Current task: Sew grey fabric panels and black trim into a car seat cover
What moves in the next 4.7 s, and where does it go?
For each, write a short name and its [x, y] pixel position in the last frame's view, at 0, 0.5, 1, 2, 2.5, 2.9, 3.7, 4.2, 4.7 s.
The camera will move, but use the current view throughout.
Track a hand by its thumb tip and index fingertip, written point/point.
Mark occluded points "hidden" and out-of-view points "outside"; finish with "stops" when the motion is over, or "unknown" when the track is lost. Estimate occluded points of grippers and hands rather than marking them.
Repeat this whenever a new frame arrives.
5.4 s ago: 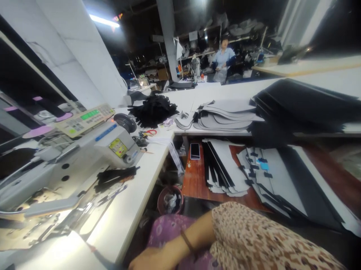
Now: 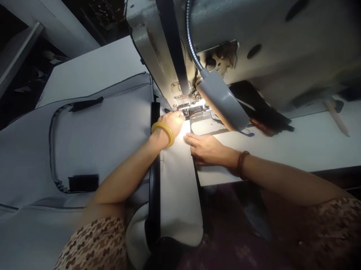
grey fabric seat cover with black trim: [99, 169] [98, 168] [97, 166] [94, 177] [91, 179] [99, 173] [100, 171] [101, 157] [104, 140]
left hand: [182, 120]/[180, 122] [181, 119]/[181, 121] [182, 127]/[182, 125] [181, 153]/[187, 144] [186, 151]/[188, 142] [188, 152]/[188, 138] [192, 153]/[190, 139] [191, 141]/[188, 130] [186, 126]/[184, 127]
right hand: [191, 157]/[195, 153] [192, 156]/[194, 153] [194, 152]/[193, 151] [196, 173]/[197, 175] [198, 172]/[195, 173] [198, 174]/[195, 173] [199, 175]/[195, 174] [197, 158]/[192, 157] [193, 141]/[185, 139]

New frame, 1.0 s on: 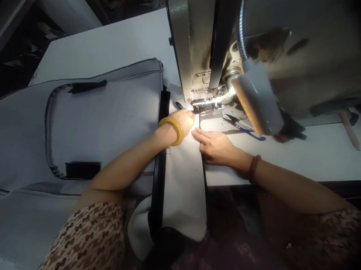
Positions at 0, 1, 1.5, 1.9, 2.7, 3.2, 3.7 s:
grey fabric seat cover with black trim: [99, 156] [96, 168] [93, 169] [102, 164] [103, 161] [104, 147] [109, 129]
left hand: [190, 123]/[190, 121] [187, 150]/[193, 141] [193, 148]/[194, 139] [195, 150]/[195, 135] [198, 151]/[197, 136] [198, 138]/[196, 127] [194, 123]/[192, 124]
right hand: [200, 150]/[199, 149] [202, 172]/[202, 174] [205, 172]/[200, 172] [205, 174]/[201, 172] [206, 174]/[200, 173] [205, 157]/[199, 155] [202, 139]/[192, 136]

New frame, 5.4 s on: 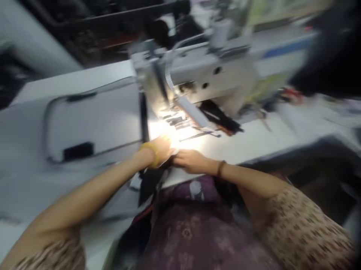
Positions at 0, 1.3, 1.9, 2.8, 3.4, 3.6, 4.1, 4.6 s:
grey fabric seat cover with black trim: [90, 141] [87, 149] [93, 148] [93, 139] [100, 142] [100, 141] [97, 137] [94, 127]
left hand: [169, 153]/[168, 151] [160, 169]/[168, 155] [169, 151]/[164, 150] [170, 148]/[168, 137] [169, 167]/[172, 151] [169, 159]/[172, 152] [170, 158]/[172, 149] [167, 146]/[169, 138]
right hand: [178, 165]/[167, 163] [172, 170]/[168, 170] [175, 168]/[176, 174] [177, 166]/[183, 172] [178, 167]/[182, 173] [179, 167]/[182, 173] [176, 164]/[178, 169] [173, 150]/[172, 154]

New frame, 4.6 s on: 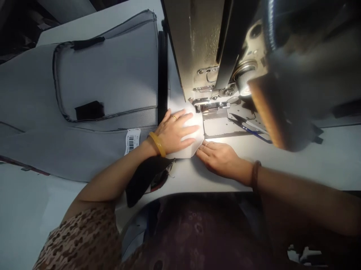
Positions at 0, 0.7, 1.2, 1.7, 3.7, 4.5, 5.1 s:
grey fabric seat cover with black trim: [103, 102] [104, 94] [102, 94] [105, 95] [83, 101] stops
left hand: [193, 139]/[197, 128] [195, 135]/[197, 129] [191, 134]/[196, 124] [190, 134]/[195, 127] [196, 125]/[191, 133] unknown
right hand: [202, 152]/[199, 154] [200, 145]/[201, 149] [199, 146]/[199, 145] [199, 150]/[196, 148] [198, 139]/[204, 146] [191, 139]/[201, 145] [196, 140]/[203, 146]

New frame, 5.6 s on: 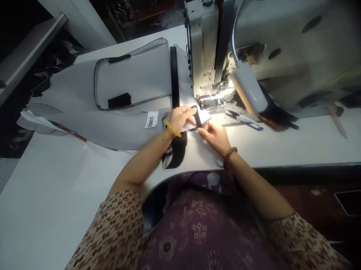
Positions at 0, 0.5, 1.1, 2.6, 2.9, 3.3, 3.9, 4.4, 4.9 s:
grey fabric seat cover with black trim: [127, 96] [132, 95] [138, 94] [142, 93] [141, 93] [136, 92] [135, 91] [139, 93] [137, 94]
short black webbing strap: [197, 118] [198, 122] [191, 107] [185, 108] [187, 108] [187, 109] [187, 106] [193, 104] [190, 92]
left hand: [197, 108]/[195, 114] [199, 110]/[196, 115] [198, 115]/[199, 117] [198, 114]/[198, 115] [201, 117]/[200, 115] [200, 117]/[201, 116] [199, 115]/[199, 117] [198, 123]/[203, 118] [199, 123]/[201, 121]
right hand: [198, 129]/[206, 135] [210, 121]/[205, 120] [208, 124]/[202, 129] [207, 123]/[202, 128] [208, 125]/[203, 129] [208, 127]/[205, 129] [208, 127]/[204, 126] [208, 126]/[203, 124] [210, 128]/[205, 126]

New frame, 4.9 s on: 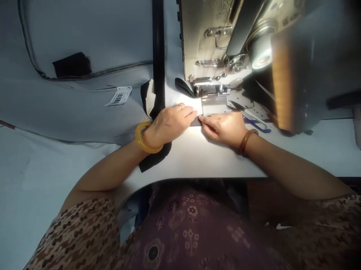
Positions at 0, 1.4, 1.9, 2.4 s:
grey fabric seat cover with black trim: [89, 64] [82, 47] [80, 47] [50, 40]
right hand: [205, 124]/[199, 119] [207, 114]/[202, 104] [208, 114]/[205, 106] [206, 119]/[201, 112]

